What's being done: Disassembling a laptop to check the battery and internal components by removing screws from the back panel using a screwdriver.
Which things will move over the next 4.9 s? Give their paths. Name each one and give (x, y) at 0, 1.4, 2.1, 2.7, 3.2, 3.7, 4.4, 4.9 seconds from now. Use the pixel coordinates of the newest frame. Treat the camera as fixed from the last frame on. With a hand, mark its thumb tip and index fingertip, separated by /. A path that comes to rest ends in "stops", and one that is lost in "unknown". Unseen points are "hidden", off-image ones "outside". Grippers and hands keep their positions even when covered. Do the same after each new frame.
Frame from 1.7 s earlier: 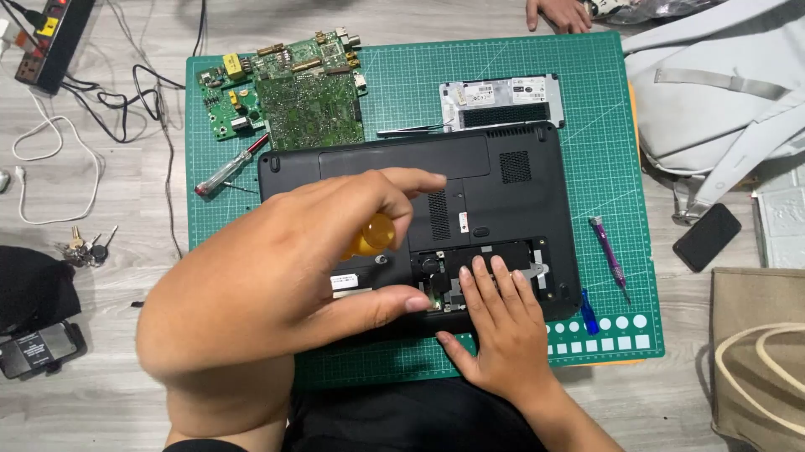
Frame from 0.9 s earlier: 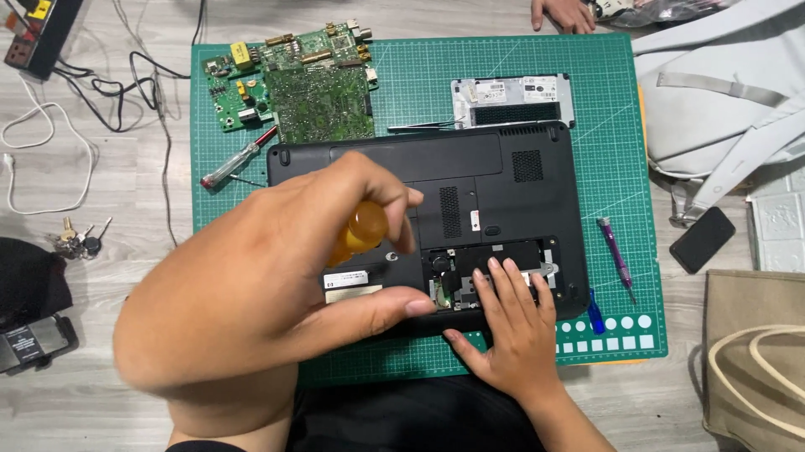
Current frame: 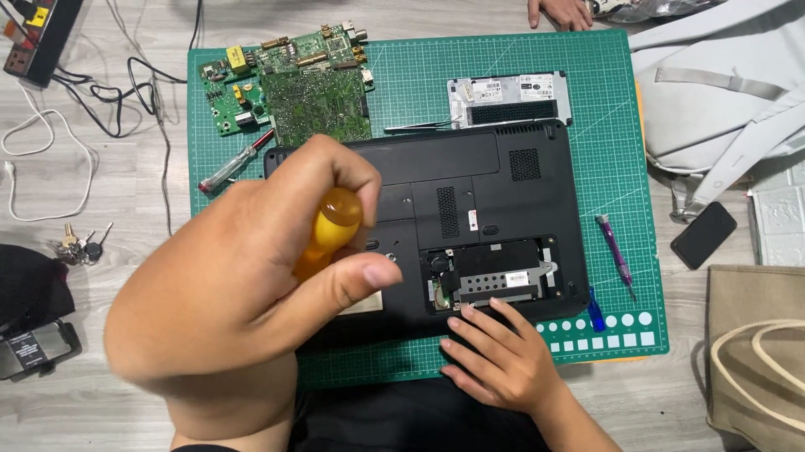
yellow-handled screwdriver: (327, 232) (59, 204) (310, 432) (462, 419) (498, 396) (470, 367) (396, 369) (406, 385)
left hand: (395, 275)/(363, 218) (230, 252)/(302, 190) (432, 448)/(463, 390) (388, 417)/(394, 413) (388, 401)/(387, 392) (346, 353)/(354, 333) stops
right hand: (444, 364)/(445, 343) (471, 352)/(471, 349) (456, 429)/(458, 423) (532, 437)/(525, 425) (563, 387)/(501, 402) (479, 401)/(498, 361) (399, 409)/(383, 392) (408, 424)/(414, 416)

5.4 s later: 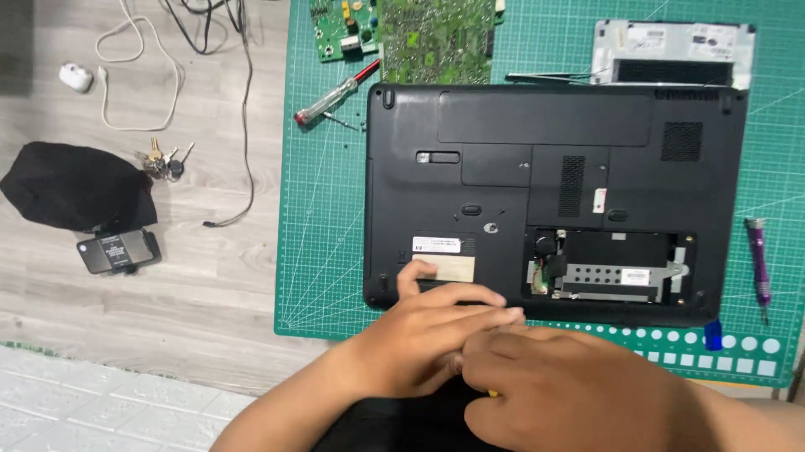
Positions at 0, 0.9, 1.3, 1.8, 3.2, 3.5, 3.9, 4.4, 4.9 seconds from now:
yellow-handled screwdriver: (492, 390) (458, 352) (480, 342) hidden (483, 368) (481, 345) (470, 343) (461, 371) (477, 351)
left hand: (464, 357)/(510, 317) (451, 365)/(490, 332) (469, 342)/(466, 330) (463, 333)/(467, 323) (478, 358)/(486, 347) (464, 346)/(496, 330) (471, 343)/(467, 334) (493, 348)/(456, 347) (461, 350)/(493, 344)
right hand: (498, 422)/(508, 419) (481, 397)/(469, 403) (486, 393)/(471, 361) (502, 396)/(464, 346) (461, 413)/(485, 381) (492, 394)/(471, 386) (472, 397)/(454, 367) (447, 408)/(479, 369) (472, 389)/(456, 380)

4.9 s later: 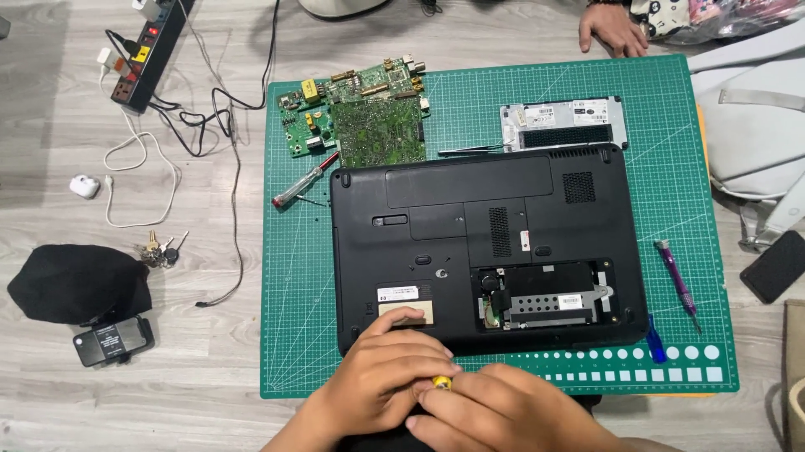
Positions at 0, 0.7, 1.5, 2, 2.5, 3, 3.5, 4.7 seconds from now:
yellow-handled screwdriver: (441, 383) (431, 393) (456, 372) (471, 358) (493, 437) (269, 310) (297, 275) (330, 281)
small blue screwdriver: (655, 344) (655, 344) (655, 344) (655, 344) (655, 344) (662, 353) (746, 431) (471, 366)
left hand: (429, 385)/(452, 373) (446, 378)/(424, 372) (417, 368)/(448, 357) (423, 363)/(405, 326) (453, 450)/(463, 409) (283, 352)/(297, 359) (296, 315)/(310, 318) (317, 322)/(325, 334)
right hand: (442, 419)/(424, 411) (413, 448)/(398, 412) (458, 421)/(428, 402) (474, 369)/(460, 341) outside (657, 380)/(680, 349) outside/(768, 423) (478, 392)/(484, 369)

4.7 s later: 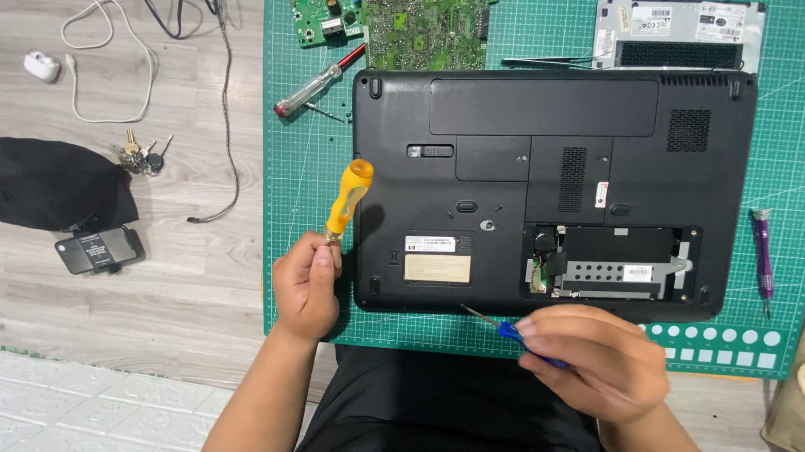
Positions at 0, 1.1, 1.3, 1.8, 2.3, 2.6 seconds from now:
yellow-handled screwdriver: (346, 205) (481, 277) (483, 282) (475, 256) (464, 246) (454, 247)
small blue screwdriver: (522, 338) (575, 303) (576, 309) outside hidden hidden
left hand: (328, 252)/(338, 266) (468, 300)/(442, 304) (464, 293)/(440, 309) (443, 270)/(439, 285) (461, 261)/(443, 296) (461, 260)/(445, 297)
right hand: (516, 356)/(530, 336) (585, 316)/(608, 297) (584, 322)/(604, 303) outside (781, 293)/outside (797, 273)/outside

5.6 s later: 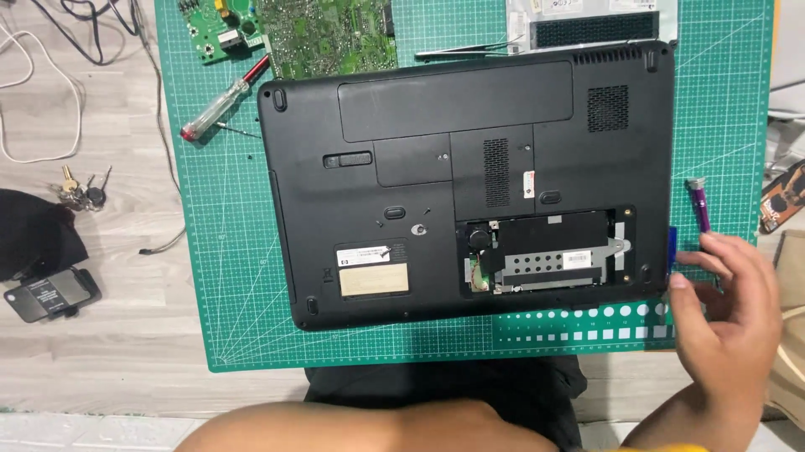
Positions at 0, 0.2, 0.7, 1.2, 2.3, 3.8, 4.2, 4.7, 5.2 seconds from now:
yellow-handled screwdriver: (654, 448) (582, 435) (727, 396) (669, 359) (600, 307) (631, 350) (624, 353) (610, 331) (602, 323)
small blue screwdriver: (672, 249) (671, 232) stops
left hand: outside (503, 446)/(477, 449) (518, 395)/(523, 370) (500, 354)/(523, 318) (558, 342)/(581, 292) (601, 353)/(648, 326) (604, 367)/(641, 346) (588, 332)/(619, 313) (586, 332)/(613, 313)
right hand: (677, 287)/(709, 241) (686, 338)/(696, 301) (734, 402)/(725, 370) (673, 354)/(739, 386) (718, 373)/(682, 392) (649, 425)/(629, 396) (650, 432)/(626, 399) (616, 362)/(624, 309) (643, 394)/(624, 327)

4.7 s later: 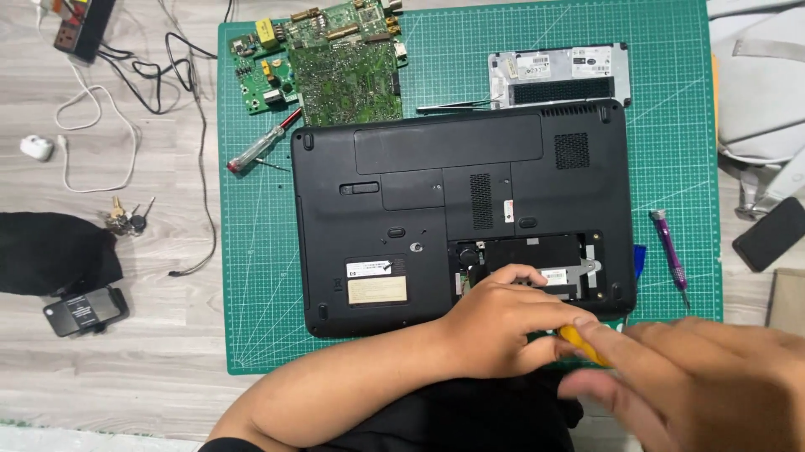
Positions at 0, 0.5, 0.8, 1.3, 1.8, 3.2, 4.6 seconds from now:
yellow-handled screwdriver: (581, 342) (572, 333) (566, 327) (581, 337) hidden (288, 282) (234, 280)
black laptop: (463, 220) (463, 220) (463, 220) (463, 220) (463, 220) (450, 215) (452, 203)
square green circuit board: (346, 84) (346, 84) (346, 84) (346, 84) (346, 84) (331, 73) (341, 101)
left hand: (563, 345)/(586, 323) (559, 341)/(579, 322) (558, 343)/(582, 322) (553, 343)/(577, 321) (540, 340)/(559, 324) (339, 317)/(288, 273) (277, 300)/(221, 260)
right hand: (588, 369)/(591, 321) (607, 390)/(582, 325) (633, 393)/(577, 342) (591, 369)/(594, 337) (586, 418)/(552, 360) (528, 320)/(602, 259) (637, 318)/(714, 292)

